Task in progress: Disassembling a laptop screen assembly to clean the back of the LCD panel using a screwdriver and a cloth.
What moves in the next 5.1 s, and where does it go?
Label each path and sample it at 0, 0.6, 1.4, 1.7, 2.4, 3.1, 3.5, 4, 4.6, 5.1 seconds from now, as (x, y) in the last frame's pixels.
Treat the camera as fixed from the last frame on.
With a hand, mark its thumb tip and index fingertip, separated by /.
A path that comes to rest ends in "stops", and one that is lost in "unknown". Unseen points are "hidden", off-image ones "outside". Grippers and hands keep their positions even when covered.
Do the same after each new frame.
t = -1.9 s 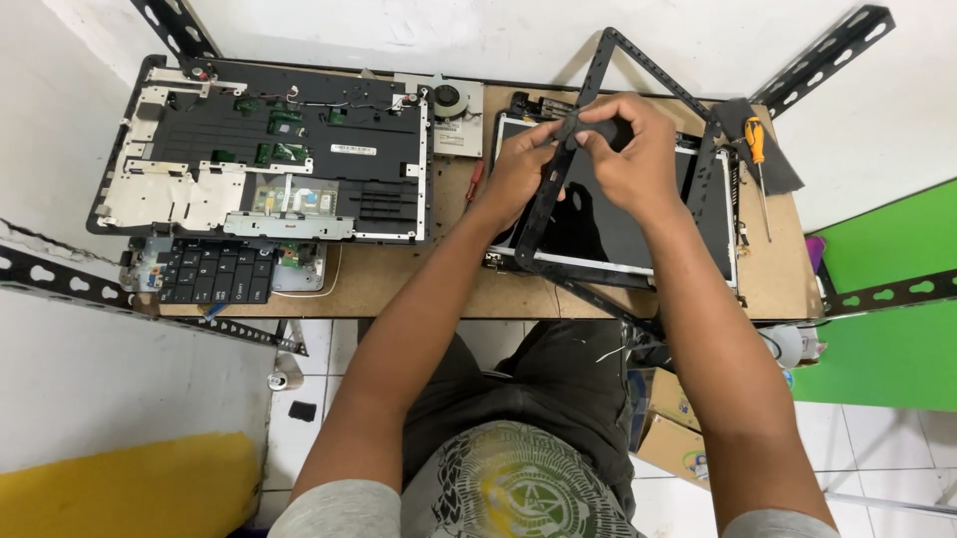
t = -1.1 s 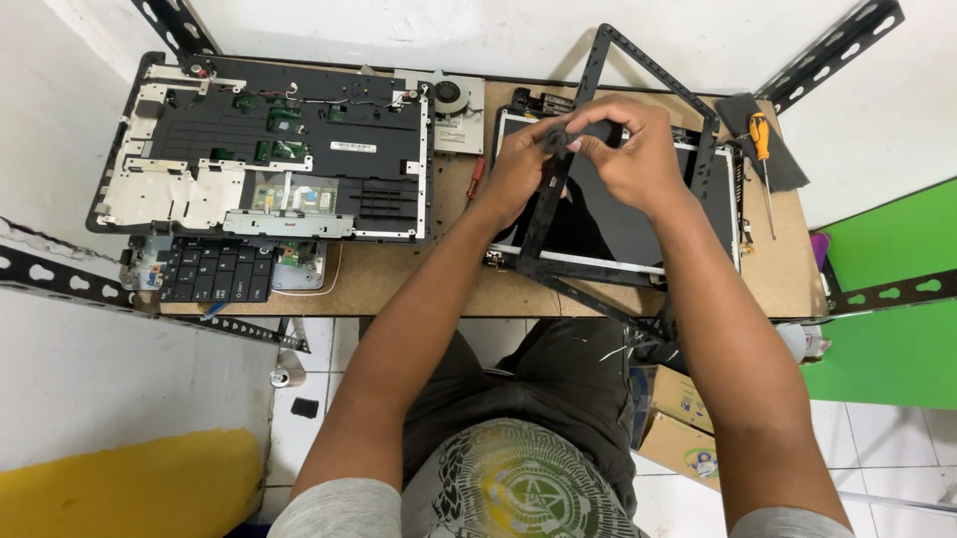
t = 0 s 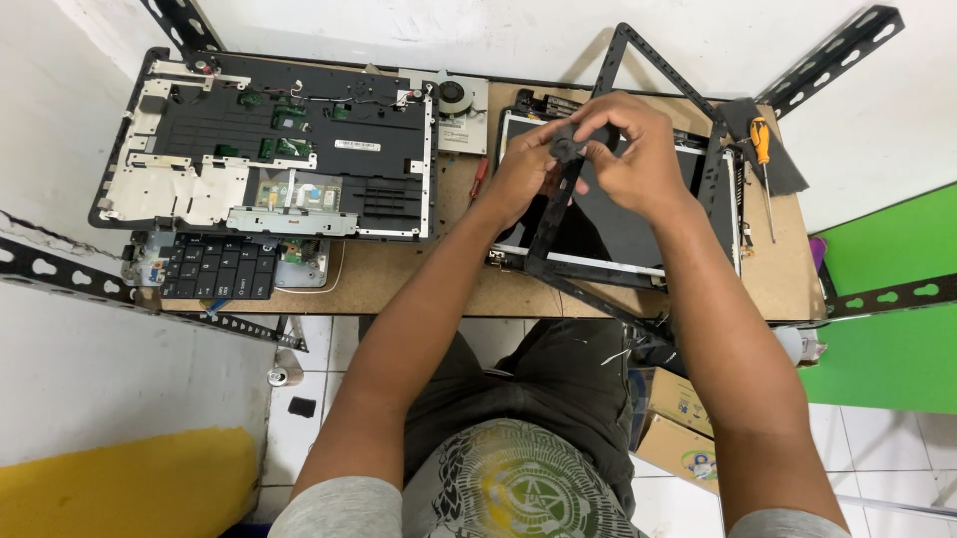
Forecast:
folded dark gray cloth: (576, 146) (586, 137) (590, 153) (606, 155) (591, 139) (600, 122) (596, 105) (570, 135) stops
right hand: (582, 147)/(579, 145) (597, 140)/(594, 133) (580, 158)/(589, 128) (598, 157)/(593, 140) (580, 147)/(589, 125) (594, 127)/(607, 107) (584, 112)/(597, 95) (567, 131)/(570, 110) (564, 135)/(565, 111) (565, 132)/(562, 121)

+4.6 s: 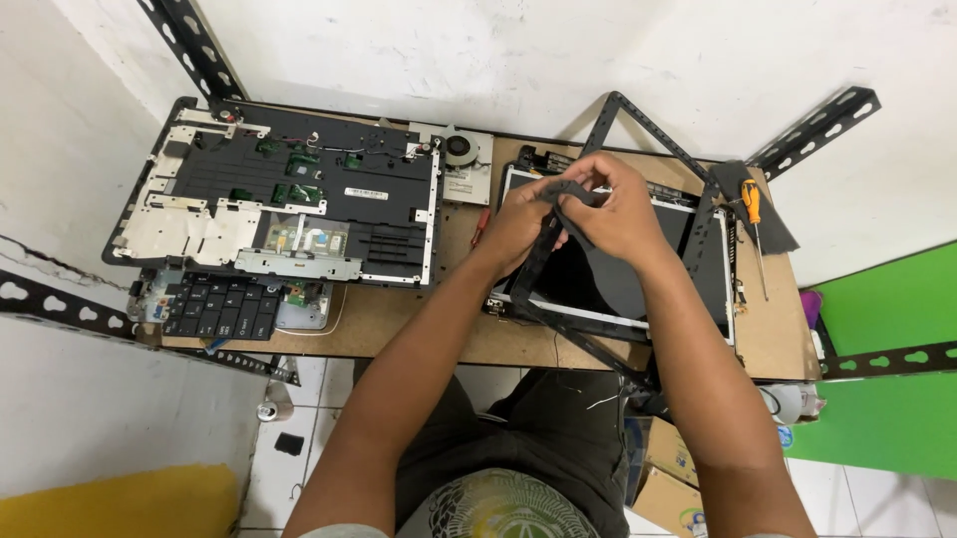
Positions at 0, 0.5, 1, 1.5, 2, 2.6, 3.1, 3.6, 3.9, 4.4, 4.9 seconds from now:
folded dark gray cloth: (565, 199) (569, 198) (606, 202) (590, 231) (593, 238) (573, 255) (574, 268) (587, 240) (562, 262) (567, 271) (573, 257)
left hand: (560, 208)/(576, 183) (559, 206)/(577, 180) (566, 202)/(574, 177) (567, 200)/(577, 174) (555, 189)/(568, 176) stops
right hand: (563, 198)/(564, 176) (564, 194)/(562, 184) (625, 190)/(646, 188) (576, 238)/(594, 209) (578, 237)/(592, 222) (562, 245)/(556, 257) (561, 266)/(564, 277) (572, 227)/(574, 222) (523, 256)/(535, 249) (537, 265)/(540, 264) (551, 252)/(548, 247)

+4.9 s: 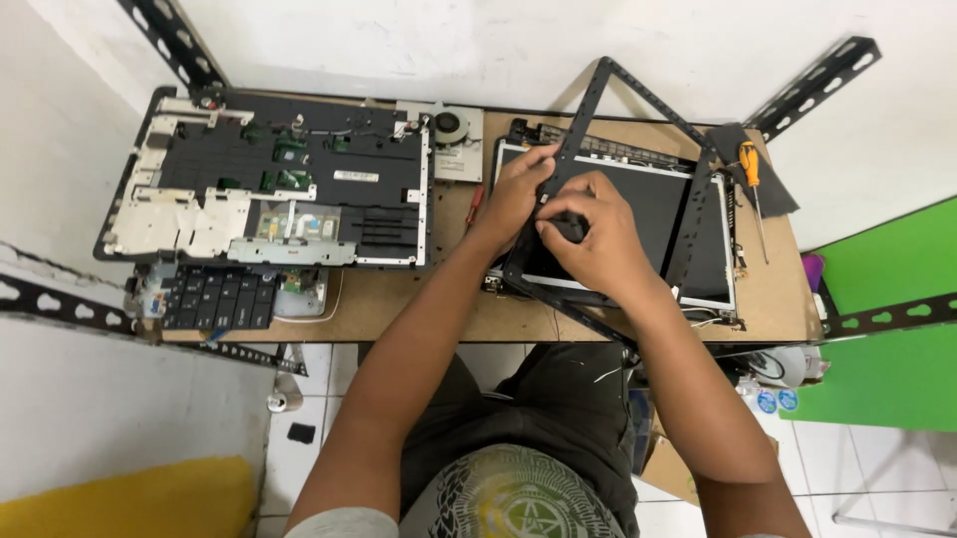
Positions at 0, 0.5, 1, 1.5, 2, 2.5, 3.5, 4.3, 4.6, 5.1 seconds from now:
folded dark gray cloth: (567, 226) (559, 225) (551, 236) (568, 222) (576, 252) (589, 287) (651, 264) (700, 115) (731, 87) (689, 123)
right hand: (545, 221)/(541, 217) (546, 223)/(547, 195) (533, 232)/(536, 222) (555, 223)/(571, 205) (549, 258)/(552, 244) (572, 300)/(569, 287) (640, 276)/(640, 256) (691, 126)/(715, 97) (730, 94)/(745, 63) (673, 125)/(676, 121)

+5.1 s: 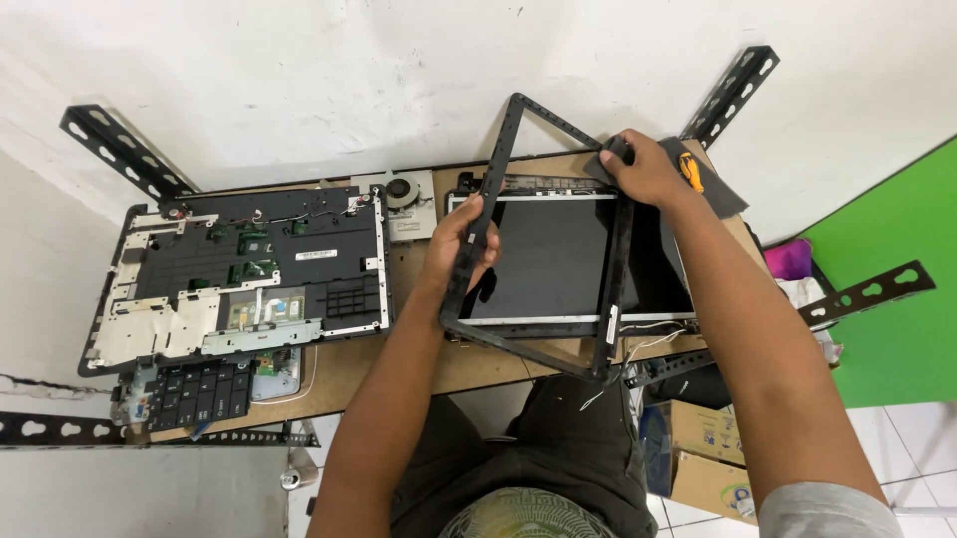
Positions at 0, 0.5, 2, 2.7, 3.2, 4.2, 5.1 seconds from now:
black plastic screen bezel: (547, 236) (566, 193) (574, 149) (571, 151) (564, 150) (571, 147) (563, 150)
folded dark gray cloth: (619, 149) (673, 145) (614, 187) (538, 234) (482, 241) (473, 230) (497, 219)
left hand: (484, 203)/(500, 187) (432, 188)/(505, 180) (446, 193)/(467, 196) (437, 195)/(471, 204) (427, 193)/(470, 209) (439, 193)/(469, 206) (471, 194)/(465, 214)
right hand: (604, 154)/(607, 150) (681, 134)/(677, 137) (627, 176)/(639, 163) (535, 246)/(530, 232) (483, 244)/(499, 242) (474, 238)/(478, 235) (509, 235)/(493, 209)

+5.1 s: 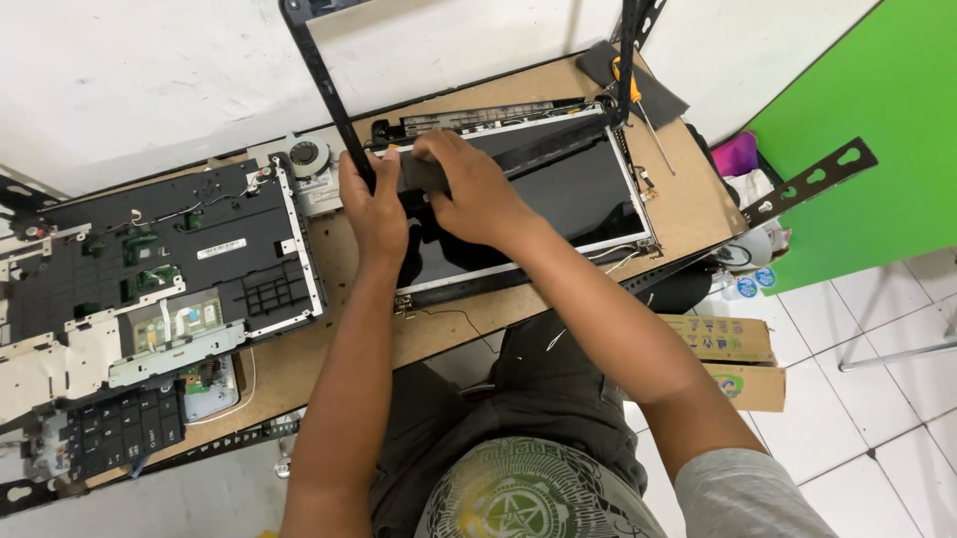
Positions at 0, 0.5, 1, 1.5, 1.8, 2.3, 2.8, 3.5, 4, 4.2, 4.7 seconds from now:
black plastic screen bezel: (478, 78) (480, 87) (477, 80) (473, 89) (456, 92) (454, 92) (398, 128) (487, 23) outside (468, 4) (466, 44)
folded dark gray cloth: (422, 173) (483, 149) (471, 160) (568, 111) (516, 140) (482, 188) (517, 171) (524, 93) (493, 75) (495, 81) (500, 87)
left hand: (384, 149)/(383, 174) (400, 160)/(382, 172) (392, 159)/(381, 173) (394, 155)/(381, 182) (380, 151)/(379, 173) (370, 160)/(351, 155) (361, 153)/(368, 196) (368, 162)/(354, 160) (391, 167)/(386, 166) stops
right hand: (439, 188)/(415, 162) (488, 164)/(475, 143) (492, 171)/(467, 149) (592, 132)/(579, 114) (530, 155)/(519, 133) (505, 198)/(491, 186) (540, 169)/(520, 161) (545, 94)/(529, 88) (512, 82)/(502, 75) (520, 92)/(504, 87) (515, 111)/(502, 71)

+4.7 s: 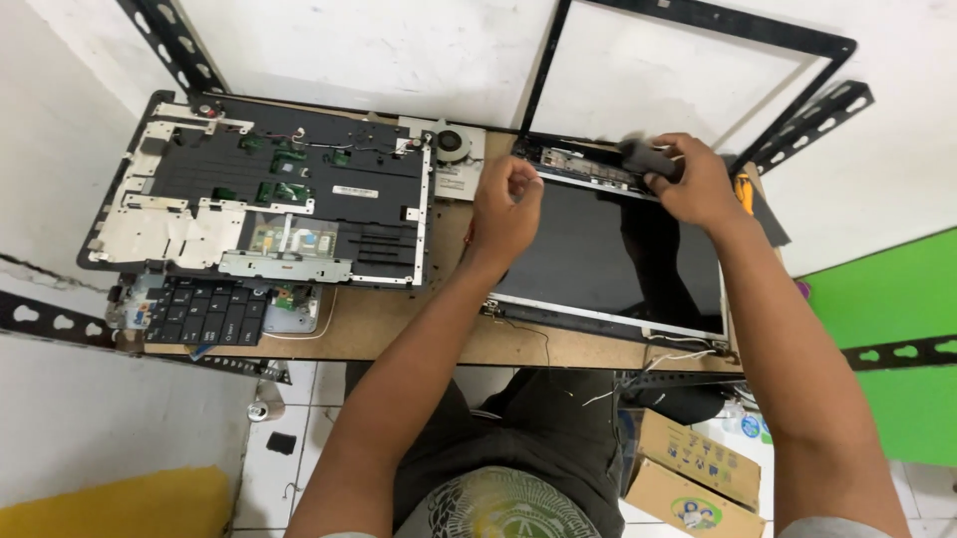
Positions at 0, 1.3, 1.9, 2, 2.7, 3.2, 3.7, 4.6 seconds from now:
folded dark gray cloth: (648, 157) (643, 179) stops
left hand: (537, 185)/(534, 182) (504, 200)/(503, 181) (507, 203)/(514, 185) (506, 206)/(515, 188) (513, 207)/(518, 194) (519, 214)/(515, 190) (502, 200)/(509, 181) (498, 215)/(510, 180)
right hand: (650, 182)/(654, 145) (583, 310)/(566, 296) (588, 321)/(568, 297) (586, 319)/(570, 300) (544, 186)/(554, 171) (535, 160)/(556, 185) (528, 155)/(564, 189) (538, 160)/(569, 187)

